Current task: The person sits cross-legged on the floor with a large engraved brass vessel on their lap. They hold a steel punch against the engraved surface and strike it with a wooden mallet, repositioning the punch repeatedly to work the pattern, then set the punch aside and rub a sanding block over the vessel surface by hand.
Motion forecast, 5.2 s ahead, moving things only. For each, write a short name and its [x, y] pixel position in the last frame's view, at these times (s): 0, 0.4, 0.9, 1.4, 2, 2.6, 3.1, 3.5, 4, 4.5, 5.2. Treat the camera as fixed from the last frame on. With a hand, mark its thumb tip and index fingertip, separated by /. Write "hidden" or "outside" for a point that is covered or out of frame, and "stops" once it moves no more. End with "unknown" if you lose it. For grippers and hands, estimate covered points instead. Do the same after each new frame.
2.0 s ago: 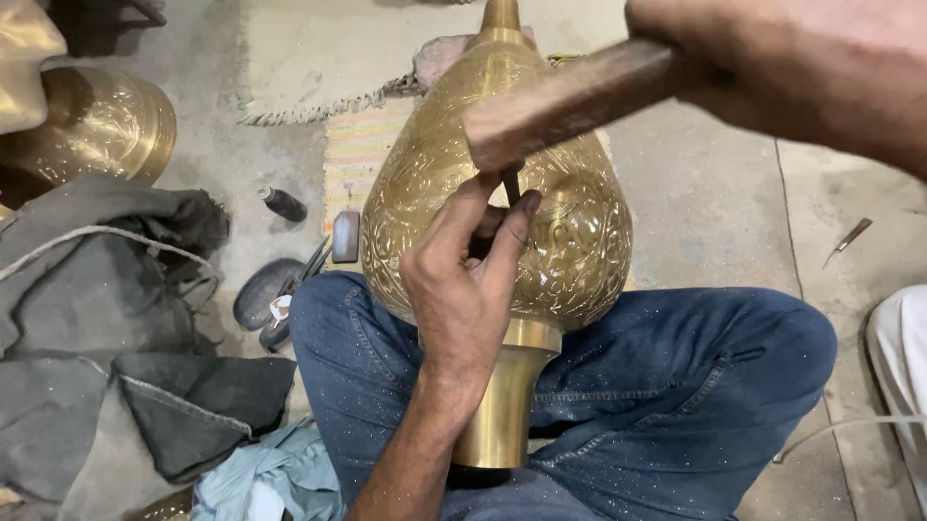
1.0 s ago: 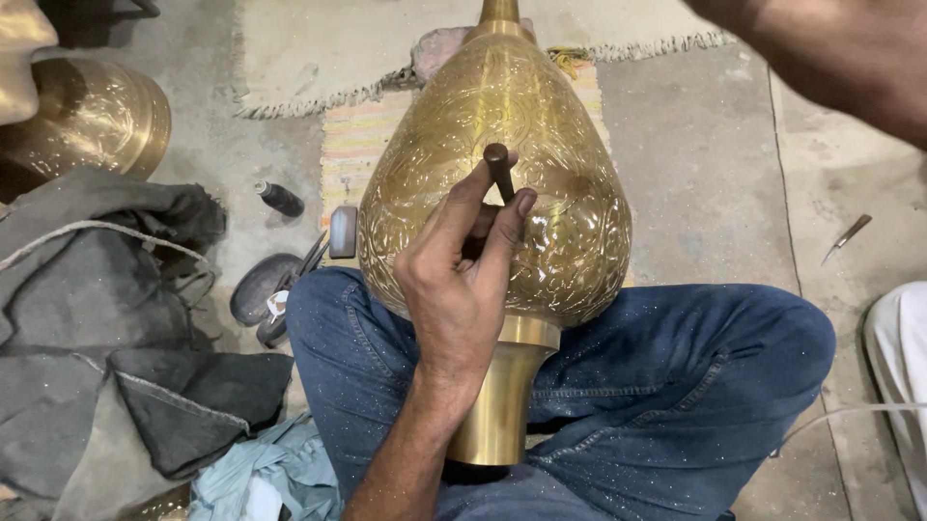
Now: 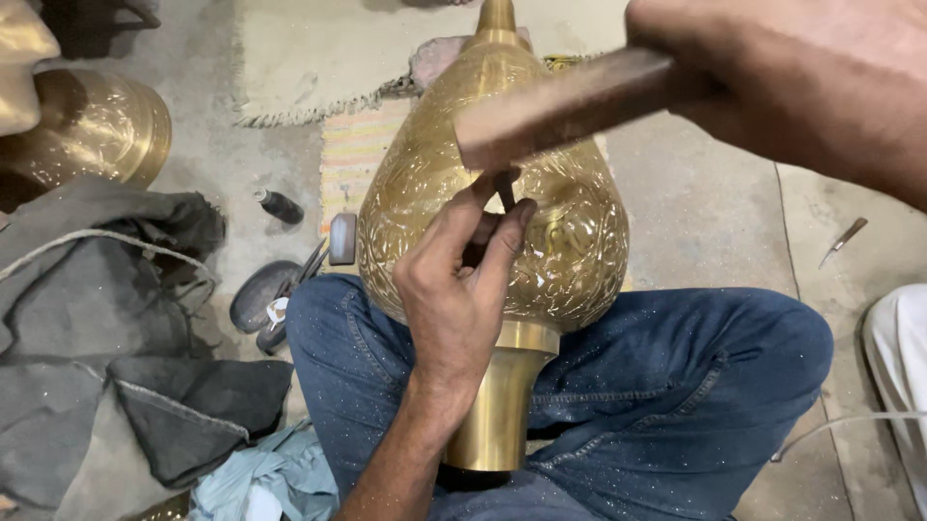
wooden mallet stick: [577, 104] [578, 95] [584, 64] [590, 30] [584, 110] [586, 80] [591, 82] [597, 125] [653, 66] [687, 102] [667, 268]
dark steel punch: [505, 190] [507, 184] [509, 182] [510, 183] [510, 189] [510, 181] [516, 185] [517, 196] [524, 193] hidden hidden
left hand: [516, 218]/[499, 178] [522, 221]/[505, 187] [522, 219]/[507, 185] [522, 220]/[509, 194] [523, 219]/[506, 192] [522, 219]/[508, 179] [526, 219]/[516, 191] [529, 224]/[517, 176] [530, 234]/[522, 190] [420, 249]/[405, 223] [320, 204]/[296, 197]
right hand: [666, 93]/[683, 73] [664, 97]/[667, 80] [687, 87]/[691, 63] [679, 101]/[692, 67] [673, 114]/[669, 68] [677, 91]/[693, 77] [666, 111]/[695, 86] [659, 132]/[670, 87] [674, 139]/[689, 97] [727, 116]/[755, 96] [573, 224]/[581, 181]

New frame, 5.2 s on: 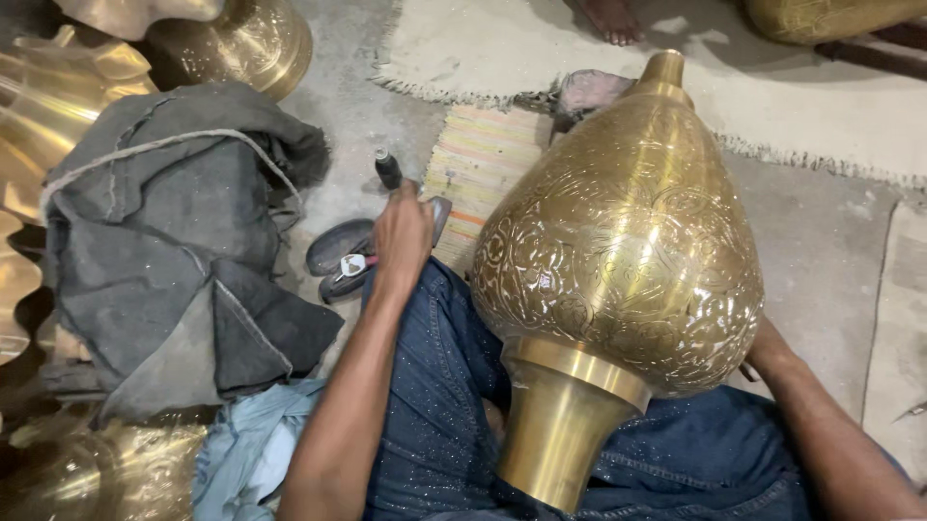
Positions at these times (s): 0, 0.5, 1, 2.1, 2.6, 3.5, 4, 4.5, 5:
wooden mallet stick: [747, 369] [734, 352] stops
grey-blue sanding block: [436, 219] [442, 178] [618, 256] [612, 273] [620, 269] [614, 271] [613, 271] [610, 269] [625, 271]
left hand: [440, 186]/[418, 170] [481, 181]/[430, 164] [623, 299]/[574, 245] [587, 331]/[616, 282] [567, 343]/[602, 284] [579, 322]/[609, 270] [566, 309]/[594, 261] [574, 309]/[595, 262] [592, 305]/[609, 254]
right hand: [662, 290]/[683, 252] [766, 251]/[800, 213] [610, 354]/[679, 228] [567, 319]/[668, 207] [569, 324]/[671, 206] [565, 327]/[662, 208] [557, 321]/[662, 204] [561, 322]/[663, 206] [570, 322]/[663, 207]

